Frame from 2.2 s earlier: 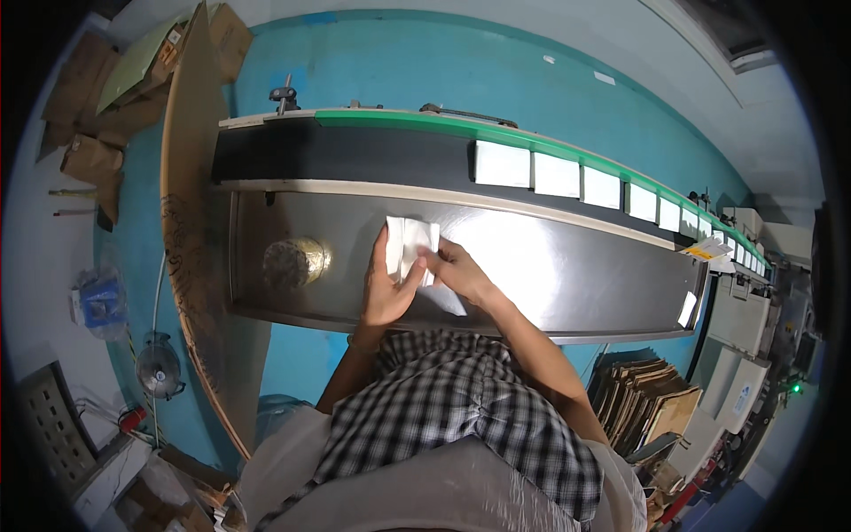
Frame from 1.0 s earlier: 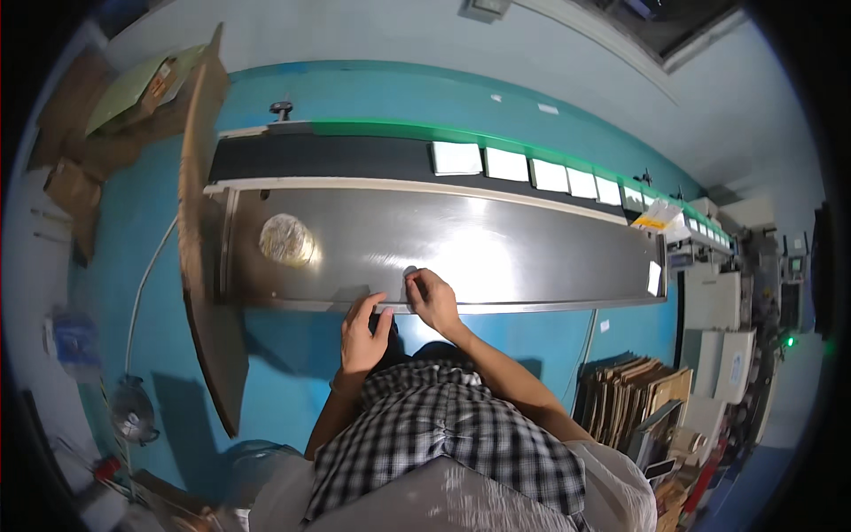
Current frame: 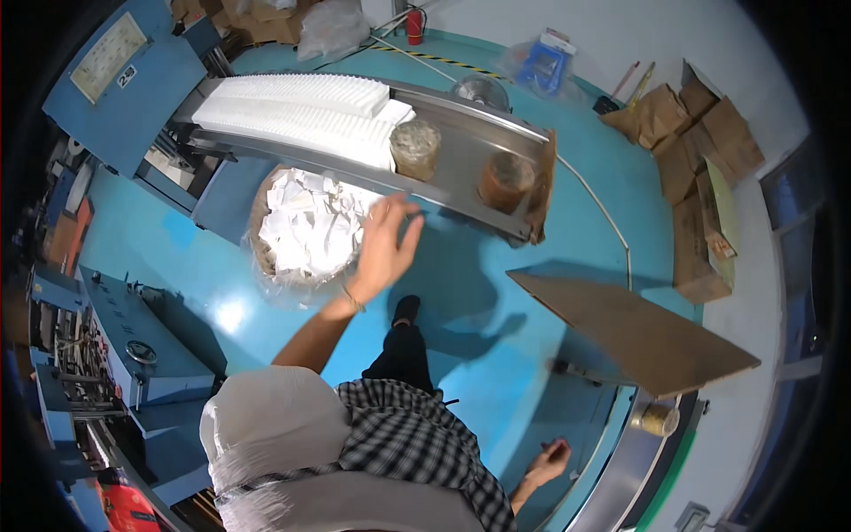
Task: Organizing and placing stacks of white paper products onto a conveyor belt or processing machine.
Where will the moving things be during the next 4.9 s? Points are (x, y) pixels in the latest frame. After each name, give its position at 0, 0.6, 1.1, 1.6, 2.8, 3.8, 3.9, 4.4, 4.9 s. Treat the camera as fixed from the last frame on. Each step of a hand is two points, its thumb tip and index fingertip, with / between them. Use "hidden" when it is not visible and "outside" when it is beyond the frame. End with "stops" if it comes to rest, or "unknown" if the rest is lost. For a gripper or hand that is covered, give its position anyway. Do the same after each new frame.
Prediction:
brown cylindrical weight: (505, 181) (513, 202) (432, 130) stops
mottled gray cylindrical weight: (415, 146) (415, 146) (415, 146) (427, 147) (460, 123) stops
long row of folded white tissues: (299, 130) (299, 130) (299, 130) (299, 130) (321, 136) (334, 131) (343, 129) (390, 122) (400, 132)
left hand: (421, 225)/(418, 208) (422, 133)/(425, 119) (391, 127)/(392, 111) (411, 185)/(396, 142) (267, 131)/(248, 140) (291, 118)/(278, 120) (295, 114)/(282, 118) (341, 143)/(337, 119) (359, 183)/(360, 137)
right hand: (560, 443)/(560, 444) (502, 186)/(531, 169) (428, 114)/(445, 104) (432, 169)/(434, 136) (402, 187)/(419, 154) (399, 154)/(418, 139) (404, 150)/(423, 145) (494, 195)/(518, 177) (459, 215)/(487, 178)

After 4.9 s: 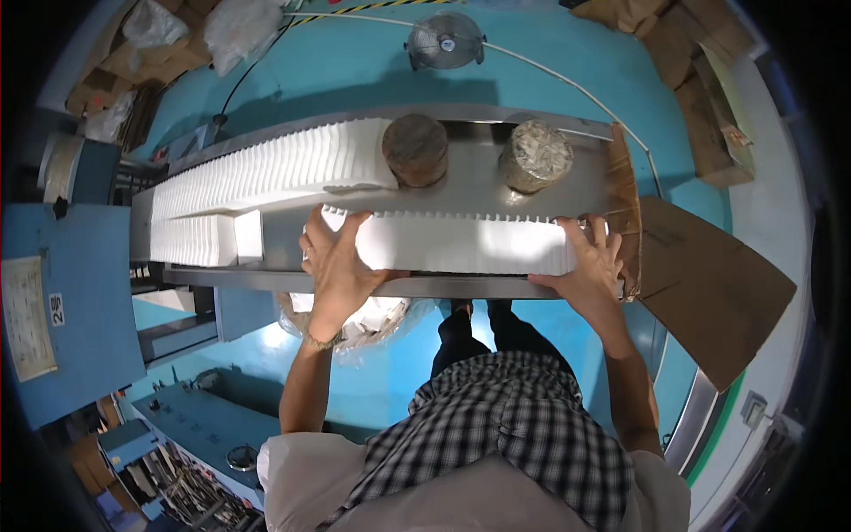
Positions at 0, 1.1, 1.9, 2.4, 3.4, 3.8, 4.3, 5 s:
long row of folded white tissues: (463, 243) (686, 474) (701, 456) (704, 457) (706, 463) (708, 460) stops
small white tissue stack: hidden hidden hidden (672, 479) (676, 486) (677, 496) stops
small white tissue stack: hidden hidden hidden hidden hidden (714, 500) (717, 498) (708, 520)
left hand: (399, 274)/(370, 214) (667, 438)/(694, 421) (690, 408)/(708, 381) (670, 477)/(685, 473) (667, 479)/(676, 471) (670, 474)/(678, 468) stops
right hand: (542, 283)/(563, 224) (645, 494)/(665, 495) (661, 478)/(654, 485) (673, 478)/(662, 473) (669, 489)/(666, 485) (672, 476)/(664, 470) stops

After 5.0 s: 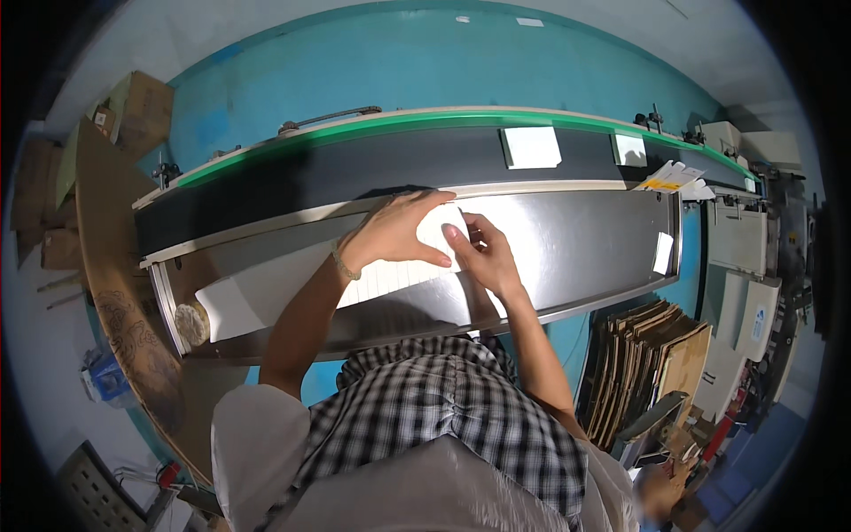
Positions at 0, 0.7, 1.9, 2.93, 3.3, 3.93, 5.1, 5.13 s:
long row of folded white tissues: (330, 275) (322, 276) (305, 283) (293, 282) (291, 285) (286, 287) stops
small white tissue stack: (456, 229) (638, 153) (638, 153) (638, 153) (638, 153) hidden hidden hidden
small white tissue stack: hidden hidden (392, 249) (482, 151) stops
small white tissue stack: hidden hidden hidden hidden (422, 201) (574, 143) stops
small white tissue stack: hidden hidden hidden hidden hidden (431, 153) (530, 141) (530, 141)
left hand: (447, 262)/(451, 200) (441, 263)/(440, 205) (419, 263)/(418, 206) (399, 266)/(396, 209) (390, 267)/(387, 209) (382, 267)/(379, 212) (363, 269)/(357, 219) (364, 268)/(357, 219)
right hand: (454, 227)/(455, 223) (484, 190)/(479, 198) (423, 227)/(426, 222) (415, 210)/(421, 212) (424, 208)/(426, 207) (418, 188)/(418, 194) (394, 195)/(393, 200) (376, 217)/(382, 216)

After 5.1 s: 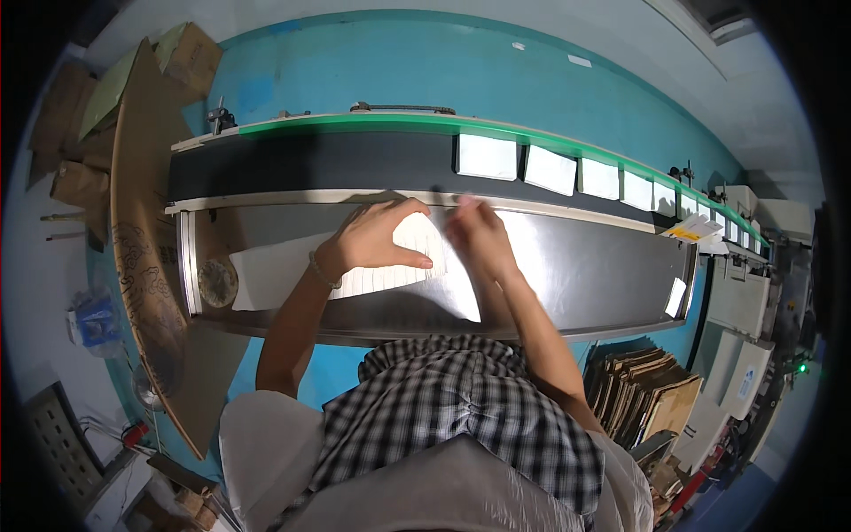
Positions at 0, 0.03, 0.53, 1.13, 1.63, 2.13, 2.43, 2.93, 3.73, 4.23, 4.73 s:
long row of folded white tissues: (335, 265) (337, 264) (336, 266) (333, 266) (330, 265) (323, 261) (310, 265) (307, 261) (300, 256) (295, 254) (289, 252)
small white tissue stack: hidden hidden (488, 175) (607, 191) (607, 191) (607, 191) (607, 191) (607, 191) (607, 191) hidden hidden
small white tissue stack: hidden hidden hidden (471, 212) (539, 175) (539, 175) (539, 175) (539, 175) (539, 175) (539, 175) hidden
small white tissue stack: hidden hidden hidden hidden (446, 266) (453, 165) stops
small white tissue stack: hidden hidden hidden hidden hidden (380, 262) (374, 180) (404, 152) stops
small white tissue stack: hidden hidden hidden hidden hidden hidden hidden (309, 242) (378, 150) stops
small white tissue stack: hidden hidden hidden hidden hidden hidden hidden hidden (344, 228) (448, 146) (448, 146)
small white tissue stack: hidden hidden hidden hidden hidden hidden hidden hidden hidden (301, 224) (323, 199)
left hand: (428, 266)/(427, 215) (428, 266)/(427, 215) (419, 266)/(417, 216) (410, 268)/(408, 221) (398, 270)/(398, 218) (383, 270)/(388, 213) (374, 263)/(378, 214) (366, 261)/(374, 200) (356, 254)/(356, 204) (344, 252)/(346, 200) (337, 247)/(338, 204)
right hand: (467, 200)/(461, 205) (446, 217)/(446, 218) (465, 197)/(458, 202) (451, 208)/(447, 212) (419, 241)/(418, 237) (397, 228)/(397, 230) (429, 192)/(424, 200) (393, 224)/(392, 238) (387, 217)/(385, 225) (362, 219)/(363, 224) (384, 199)/(387, 203)

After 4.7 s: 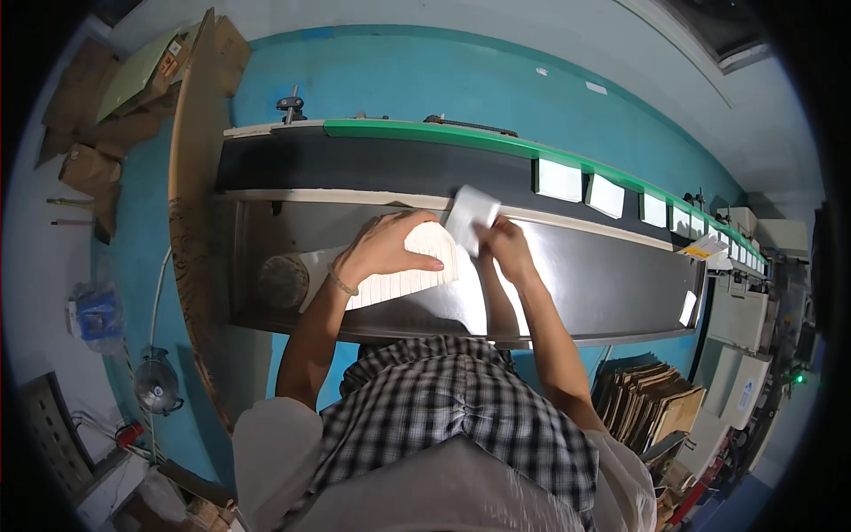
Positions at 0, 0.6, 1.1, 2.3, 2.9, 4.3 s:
gold tape-wrapped cylindrical weight: (283, 282) (283, 282) (283, 282) (283, 282) (283, 282) (203, 245)
long row of folded white tissues: (379, 269) (366, 266) (359, 261) (318, 253) (296, 248) (258, 242)
small white tissue stack: (471, 218) (530, 170) (530, 170) (530, 170) (530, 170) hidden
small white tissue stack: hidden (450, 206) (504, 165) (504, 165) (504, 165) hidden
small white tissue stack: hidden hidden (430, 240) (507, 170) stops
small white tissue stack: hidden hidden hidden (355, 226) (369, 153) (369, 153)
small white tissue stack: hidden hidden hidden hidden (309, 216) (261, 156)
left hand: (438, 267)/(434, 221) (421, 265)/(417, 219) (408, 264)/(403, 221) (354, 256)/(350, 217) (326, 251)/(326, 214) (232, 261)/(219, 260)
right hand: (476, 220)/(474, 224) (458, 212)/(457, 216) (430, 233)/(429, 234) (379, 227)/(382, 228) (354, 223)/(360, 222) (283, 222)/(284, 226)

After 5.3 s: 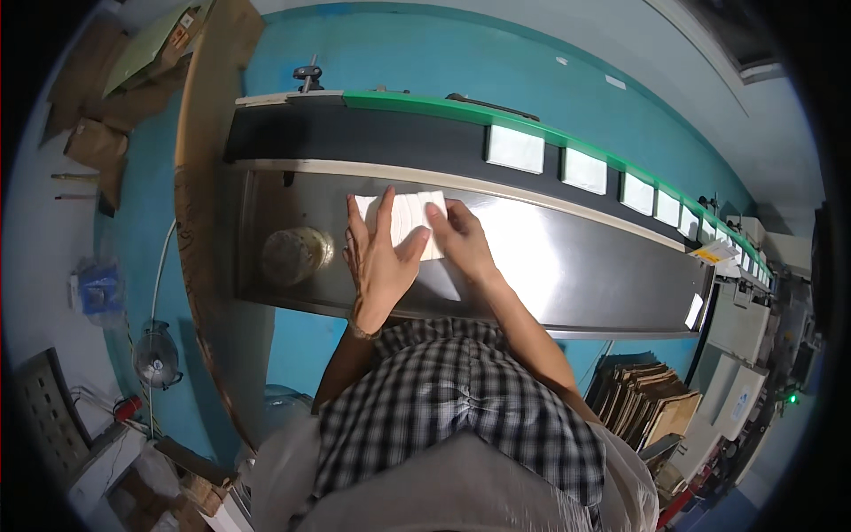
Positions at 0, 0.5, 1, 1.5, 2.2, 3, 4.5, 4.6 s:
long row of folded white tissues: (395, 226) (375, 215) (371, 217) (347, 210) (352, 200) (352, 193) (370, 191) (370, 190)
small white tissue stack: (436, 221) (433, 183) (468, 135) (468, 135) (527, 151) (431, 130) (541, 155) (541, 155)
small white tissue stack: hidden hidden (393, 210) (412, 127) stops
left hand: (427, 236)/(387, 188) (405, 235)/(370, 185) (407, 233)/(360, 182) (369, 224)/(336, 181) (370, 213)/(345, 168) (368, 205)/(344, 163) (392, 210)/(346, 172) (391, 209)/(344, 171)
right hand: (432, 209)/(432, 212) (440, 203)/(439, 205) (408, 209)/(401, 212) (463, 162)/(473, 163) (535, 173)/(555, 157) (458, 144)/(482, 123) (389, 179)/(394, 189) (392, 177)/(392, 188)

